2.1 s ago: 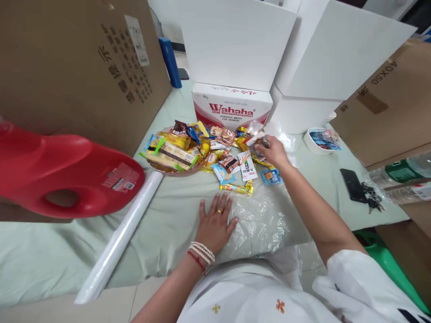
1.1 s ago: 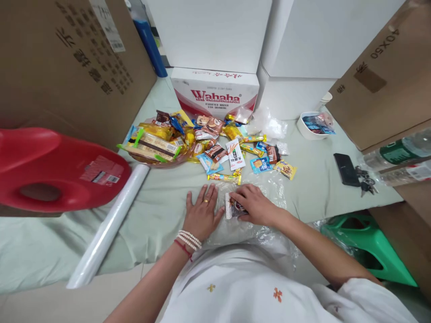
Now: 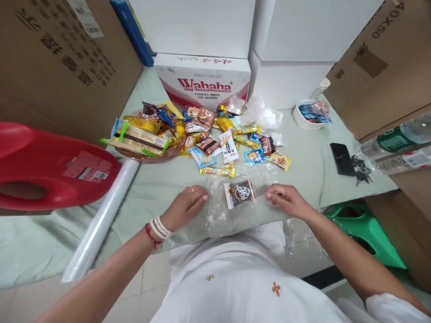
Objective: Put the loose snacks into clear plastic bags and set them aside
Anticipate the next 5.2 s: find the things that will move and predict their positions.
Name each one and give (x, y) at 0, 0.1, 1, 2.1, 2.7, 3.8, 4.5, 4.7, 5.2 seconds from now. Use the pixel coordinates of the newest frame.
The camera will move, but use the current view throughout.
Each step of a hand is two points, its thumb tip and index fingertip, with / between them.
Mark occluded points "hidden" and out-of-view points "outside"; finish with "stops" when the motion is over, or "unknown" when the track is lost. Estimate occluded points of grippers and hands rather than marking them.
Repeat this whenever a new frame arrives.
clear plastic bag: (236, 205) (236, 204) (241, 189) (229, 192) (231, 190) (247, 187) (240, 188) (239, 191) (235, 189)
left hand: (207, 196)/(207, 203) (206, 190)/(207, 194) (212, 184)/(206, 175) (211, 185)/(211, 187) (202, 187)/(199, 180) (236, 190)/(240, 184) (235, 191)/(237, 186) (235, 190)/(236, 187) (213, 200)/(216, 205)
right hand: (266, 194)/(267, 199) (262, 189)/(265, 195) (259, 174)/(258, 169) (242, 183)/(243, 187) (237, 177)/(236, 176) (237, 170)/(237, 162) (246, 187)/(241, 179) (242, 190)/(234, 186) (243, 200)/(228, 194)

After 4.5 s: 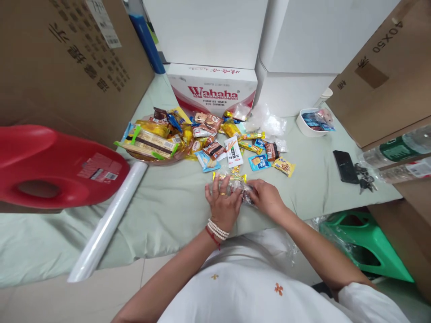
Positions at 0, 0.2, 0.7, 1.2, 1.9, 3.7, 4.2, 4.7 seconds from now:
dark brown and white snack packet: (246, 196) (243, 198) (241, 193) (241, 194) (252, 194) (318, 113) (319, 115) (321, 111)
clear plastic bag: (245, 193) (244, 195) (241, 193) (241, 193) (255, 193) (320, 110) stops
left hand: (239, 195)/(242, 190) (239, 195)/(241, 191) (218, 204)/(220, 208) (221, 193)/(219, 197) (248, 205)/(251, 195) unknown
right hand: (250, 192)/(245, 183) (247, 195)/(239, 190) (247, 205)/(232, 198) (248, 207)/(234, 204) (263, 193)/(265, 187) (320, 115)/(320, 122) (326, 125)/(328, 122) (284, 145)/(281, 147)

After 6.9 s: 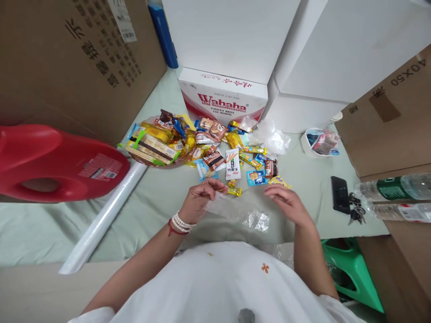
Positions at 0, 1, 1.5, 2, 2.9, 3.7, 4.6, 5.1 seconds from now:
clear plastic bag: (239, 212) (229, 198) (232, 207) (234, 198) (242, 210) (241, 209) (239, 213) (238, 216)
left hand: (220, 199)/(213, 201) (224, 192)/(223, 194) (225, 197)/(224, 195) (216, 185)/(214, 188) (226, 199)/(221, 202) (239, 206)/(234, 203) (219, 194)/(220, 192) (212, 197)/(220, 192)
right hand: (270, 197)/(264, 196) (239, 191)/(241, 196) (235, 196)/(237, 197) (251, 186)/(250, 190) (265, 188)/(259, 193) (244, 209)/(248, 205) (243, 179)/(243, 182) (238, 185)/(236, 186)

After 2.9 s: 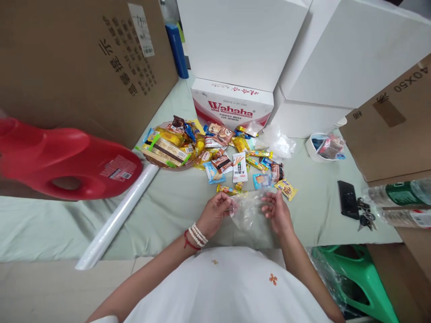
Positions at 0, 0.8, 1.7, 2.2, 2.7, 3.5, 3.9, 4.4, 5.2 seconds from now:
clear plastic bag: (249, 212) (248, 211) (246, 216) (244, 218) (249, 216) (244, 221) stops
left hand: (235, 199)/(228, 203) (246, 207)/(241, 205) (227, 196)/(227, 194) (219, 198)/(227, 194) (220, 203)/(230, 200) (235, 195)/(231, 197) (234, 200)/(231, 198) stops
right hand: (271, 190)/(265, 196) (252, 210)/(254, 207) (249, 181)/(250, 184) (244, 187)/(243, 188) (244, 178)/(241, 178) (236, 195)/(237, 199) (237, 194)/(239, 199) (239, 204)/(234, 205) (237, 200)/(237, 203)

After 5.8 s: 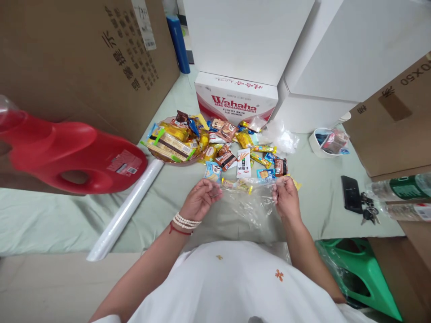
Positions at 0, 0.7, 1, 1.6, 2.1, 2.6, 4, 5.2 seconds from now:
clear plastic bag: (251, 200) (252, 210) (244, 206) (249, 208) (254, 210) stops
white bowl of packets: (328, 143) (328, 143) (328, 143) (328, 143) (330, 138) (341, 135) (340, 140) (340, 140)
left hand: (215, 185)/(209, 186) (232, 202)/(227, 206) (219, 202)/(211, 204) (217, 212)/(229, 195) (215, 216)/(226, 201) (212, 215)/(223, 202) (240, 209)/(245, 198) (239, 226)/(239, 201)
right hand: (276, 177)/(278, 183) (272, 179)/(275, 183) (275, 179)/(278, 182) (278, 208)/(272, 207) (317, 154)/(323, 144) (352, 153)/(350, 151) (273, 173)/(268, 170) (289, 184)/(289, 182)

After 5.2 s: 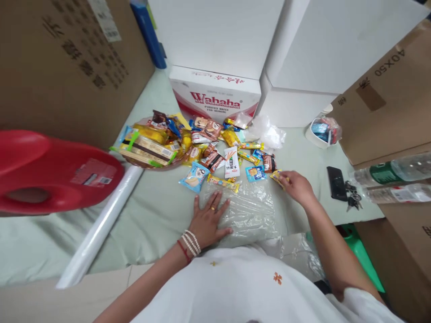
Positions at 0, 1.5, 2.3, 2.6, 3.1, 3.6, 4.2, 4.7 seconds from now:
clear plastic bag: (251, 214) (251, 214) (232, 211) (227, 204) (235, 203) (240, 202) (225, 200) (219, 201)
brown snack packet: (269, 163) (231, 206) (237, 205) (237, 205) (236, 203) (239, 201) (227, 200) (225, 202)
left hand: (230, 228)/(229, 202) (228, 229)/(221, 198) (202, 224)/(205, 227) (200, 197)/(198, 198) (218, 223)/(232, 216) (230, 206)/(239, 199) (214, 198)/(217, 193) (203, 197)/(201, 207)
right hand: (278, 180)/(278, 179) (239, 209)/(232, 200) (261, 224)/(255, 226) (255, 196)/(251, 198) (238, 187)/(235, 172) (234, 185)/(232, 186) (232, 206)/(224, 206) (226, 205)/(225, 207)

